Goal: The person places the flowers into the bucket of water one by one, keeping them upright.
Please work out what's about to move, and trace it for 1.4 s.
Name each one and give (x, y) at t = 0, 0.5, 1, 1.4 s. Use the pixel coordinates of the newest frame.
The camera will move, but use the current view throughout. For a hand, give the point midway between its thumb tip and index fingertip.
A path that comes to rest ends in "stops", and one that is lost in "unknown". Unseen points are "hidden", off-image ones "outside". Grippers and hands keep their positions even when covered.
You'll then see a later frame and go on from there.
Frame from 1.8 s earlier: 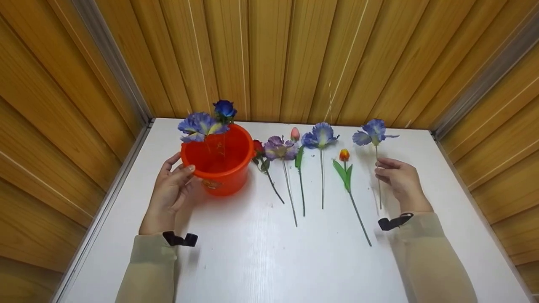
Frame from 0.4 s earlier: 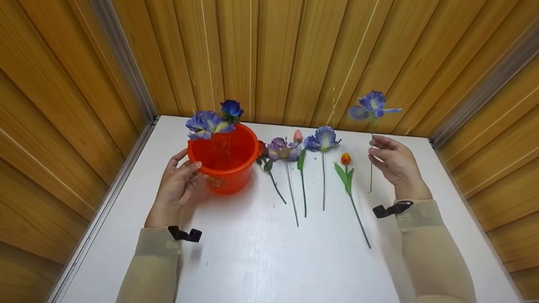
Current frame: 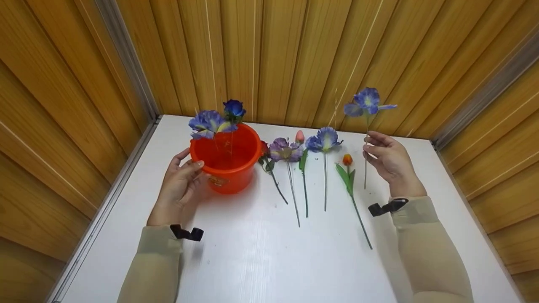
blue iris flower: (367, 106) (353, 88) (323, 85) (293, 86)
right hand: (370, 141) (354, 127) (327, 124) (302, 125)

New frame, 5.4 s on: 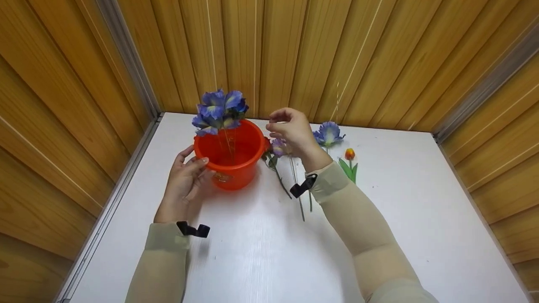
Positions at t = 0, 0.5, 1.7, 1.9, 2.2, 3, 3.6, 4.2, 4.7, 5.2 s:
yellow-orange tulip: (352, 177) (352, 177) (352, 177) (352, 177) (352, 177) (357, 180) (358, 179) (369, 171) (380, 161) (383, 151)
right hand: (273, 125) (305, 134) (355, 170) (360, 176) (362, 184) (359, 194) (361, 195) (370, 185) (377, 174) (378, 165)

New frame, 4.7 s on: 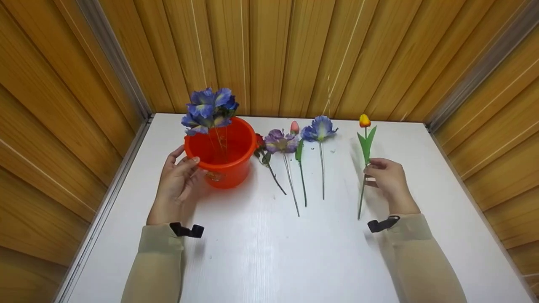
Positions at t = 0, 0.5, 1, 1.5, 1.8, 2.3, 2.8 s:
yellow-orange tulip: (366, 153) (368, 143) (366, 130) (345, 120) (332, 118) (313, 108) (291, 88)
right hand: (370, 167) (370, 157) (365, 146) (344, 137) (331, 135) (312, 126) (290, 107)

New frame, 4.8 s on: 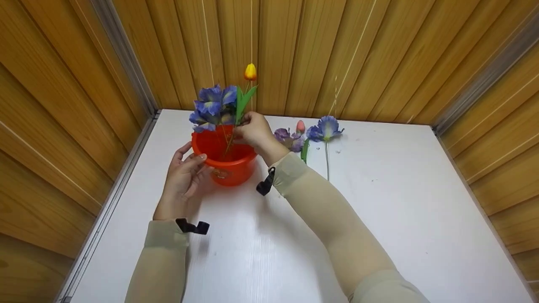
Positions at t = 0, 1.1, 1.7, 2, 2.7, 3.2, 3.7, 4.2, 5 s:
yellow-orange tulip: (240, 110) (247, 124) stops
blue iris flower: (325, 131) (325, 131) (325, 131) (325, 131) (325, 131) (325, 131) (329, 132) (335, 129) (357, 107)
right hand: (240, 131) (281, 126) (313, 140) (323, 145) (338, 159) (335, 165) (333, 168) (337, 166) (352, 152)

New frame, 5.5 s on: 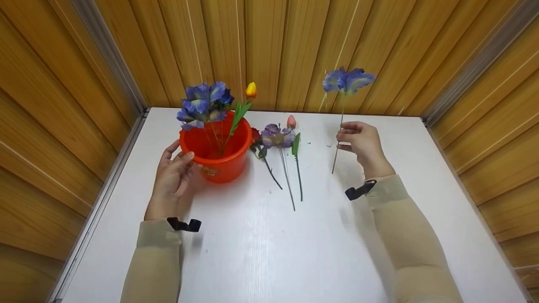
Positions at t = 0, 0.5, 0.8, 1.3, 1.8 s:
blue iris flower: (347, 84) (337, 72) (326, 70) (304, 64) (279, 48)
right hand: (342, 133) (333, 125) (322, 124) (302, 119) (271, 108)

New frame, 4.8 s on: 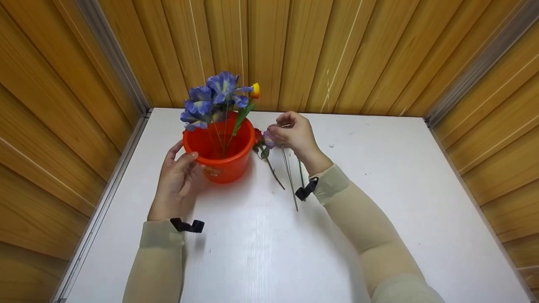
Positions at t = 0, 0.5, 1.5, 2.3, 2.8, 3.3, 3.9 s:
pink tulip: (301, 169) (301, 169) (301, 169) (300, 149) (302, 148) (308, 143) (320, 129)

